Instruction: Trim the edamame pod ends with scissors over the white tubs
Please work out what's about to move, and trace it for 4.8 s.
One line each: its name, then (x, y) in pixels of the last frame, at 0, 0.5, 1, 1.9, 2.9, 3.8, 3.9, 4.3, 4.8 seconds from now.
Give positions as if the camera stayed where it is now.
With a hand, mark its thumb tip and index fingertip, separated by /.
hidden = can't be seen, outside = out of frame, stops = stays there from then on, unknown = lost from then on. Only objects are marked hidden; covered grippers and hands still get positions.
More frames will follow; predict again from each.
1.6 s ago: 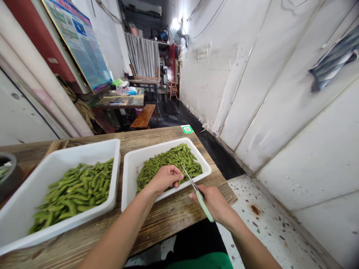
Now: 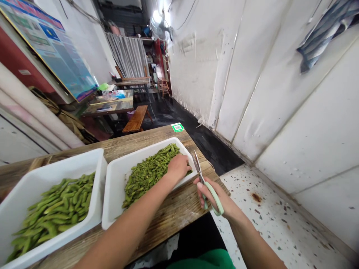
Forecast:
scissors with light green handles: (204, 183) (199, 186) (189, 190) (183, 196) (182, 195) (197, 187) (195, 188) (185, 195) (183, 193)
green edamame pod: hidden hidden (164, 170) (165, 179) (162, 179) hidden hidden hidden hidden
green edamame pod: hidden hidden hidden hidden hidden hidden (171, 167) (169, 177) (159, 175)
left hand: (192, 168)/(190, 168) (176, 158)/(176, 158) (170, 171)/(171, 166) (170, 177)/(169, 184) (163, 174)/(160, 175) (178, 168)/(175, 171) (176, 169)/(175, 171) (171, 177)/(171, 180) (162, 172)/(160, 175)
right hand: (198, 185)/(194, 184) (192, 188)/(189, 187) (181, 194)/(180, 191) (174, 202)/(178, 204) (173, 197)/(180, 204) (190, 191)/(188, 191) (188, 192)/(187, 194) (177, 202)/(181, 205) (176, 198)/(179, 200)

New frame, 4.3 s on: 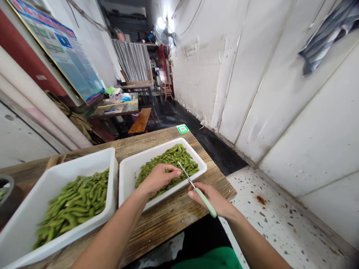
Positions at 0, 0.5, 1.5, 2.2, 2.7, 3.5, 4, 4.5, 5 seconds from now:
scissors with light green handles: (196, 189) (193, 188) (194, 188) (194, 188) (199, 183) (197, 187) (189, 190) stops
green edamame pod: (179, 173) (170, 171) (179, 172) (145, 169) hidden hidden hidden hidden hidden
left hand: (182, 173)/(181, 176) (173, 168)/(171, 171) (179, 174)/(174, 176) (155, 170)/(155, 167) (144, 169)/(145, 168) (175, 170)/(174, 166) (175, 176)/(175, 176) (173, 169)/(171, 169) (175, 173)/(174, 176)
right hand: (189, 195)/(192, 198) (188, 191)/(189, 195) (187, 191)/(188, 194) (188, 190)/(189, 196) (194, 185)/(191, 186) (191, 190)/(191, 195) (182, 197)/(186, 202) (186, 193)/(187, 195) (185, 197)/(186, 194)

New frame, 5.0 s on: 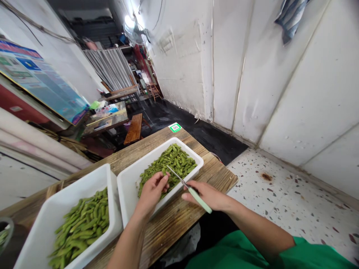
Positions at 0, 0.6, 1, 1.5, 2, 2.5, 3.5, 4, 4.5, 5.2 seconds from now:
scissors with light green handles: (189, 188) (190, 187) (197, 177) (201, 177) (196, 180) (190, 185) (188, 189) (192, 183) (198, 178) (193, 186)
left hand: (170, 176)/(171, 179) (173, 183)/(175, 183) (173, 164)/(173, 168) (182, 161)/(179, 163) (176, 174)/(175, 169) (176, 179)/(176, 174) (169, 176)/(168, 179) unknown
right hand: (184, 198)/(186, 194) (183, 198)/(191, 199) (191, 183)/(192, 184) (197, 178)/(196, 185) (188, 187)/(191, 189) (184, 193)/(189, 196) (181, 198)/(189, 200) (187, 188)/(188, 191) (191, 182)/(193, 186) (187, 195)/(189, 194)

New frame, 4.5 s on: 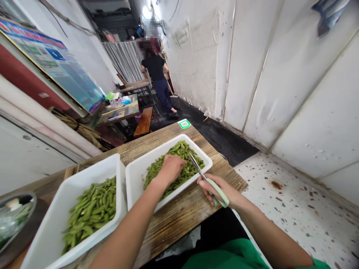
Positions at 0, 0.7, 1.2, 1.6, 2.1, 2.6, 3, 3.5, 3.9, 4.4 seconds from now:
scissors with light green handles: (206, 180) (200, 188) (194, 191) (196, 189) (193, 190) (193, 189) (193, 192) (207, 178) (207, 182) (196, 190)
green edamame pod: hidden (177, 169) (176, 178) (172, 175) (167, 168) (173, 171) (175, 174) hidden hidden hidden
green edamame pod: hidden hidden hidden hidden hidden hidden hidden hidden (181, 163) (178, 177)
right hand: (199, 184)/(200, 187) (193, 196)/(195, 196) (188, 200)/(193, 200) (189, 197)/(192, 197) (187, 202)/(191, 199) (186, 194)/(189, 197) (186, 195)/(193, 201) (201, 182)/(205, 188) (202, 186)/(203, 190) (190, 198)/(194, 202)

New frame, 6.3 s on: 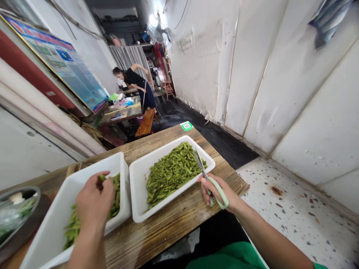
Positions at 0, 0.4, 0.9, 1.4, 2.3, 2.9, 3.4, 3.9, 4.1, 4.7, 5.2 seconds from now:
scissors with light green handles: (206, 178) (209, 179) (205, 186) (195, 192) (193, 194) (189, 196) (196, 191) (203, 188) (205, 185) (204, 180) (197, 191)
green edamame pod: hidden hidden (185, 169) (178, 179) (170, 177) (172, 179) hidden hidden hidden hidden hidden
green edamame pod: hidden hidden hidden hidden hidden hidden hidden hidden hidden (174, 165) (174, 179)
left hand: (118, 179)/(117, 173) (185, 174)/(190, 175) (185, 172)/(187, 168) (178, 180)/(180, 177) (171, 176)/(167, 174) (173, 179)/(170, 176) (157, 181)/(159, 176) (166, 179)/(169, 174) (179, 169)/(181, 164) (172, 158)/(175, 158) (175, 176)/(177, 178)
right hand: (201, 181)/(200, 184) (204, 181)/(202, 182) (200, 189)/(199, 190) (187, 203)/(192, 202) (187, 197)/(190, 203) (180, 201)/(187, 204) (193, 195)/(191, 198) (199, 196)/(195, 186) (202, 191)/(198, 187) (199, 187)/(197, 184) (190, 202)/(192, 194)

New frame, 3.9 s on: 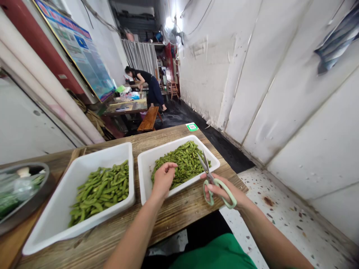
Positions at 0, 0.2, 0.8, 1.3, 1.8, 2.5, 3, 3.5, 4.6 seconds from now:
scissors with light green handles: (211, 180) (213, 178) (211, 174) (204, 183) (201, 184) (201, 182) (198, 182) (206, 179) (204, 180)
green edamame pod: hidden hidden (183, 158) (183, 170) (185, 175) (182, 167) (183, 167) hidden hidden
left hand: (174, 170)/(177, 166) (186, 162)/(188, 159) (183, 151)/(184, 152) (185, 167)/(186, 169) (187, 168)/(187, 171) (181, 164)/(178, 166) (183, 165)/(178, 167) unknown
right hand: (208, 186)/(202, 178) (211, 183)/(205, 180) (208, 178)/(204, 177) (198, 191)/(198, 185) (194, 190)/(198, 191) (195, 182)/(197, 190) (192, 182)/(195, 192) (205, 179)/(201, 186) (200, 183)/(197, 188)

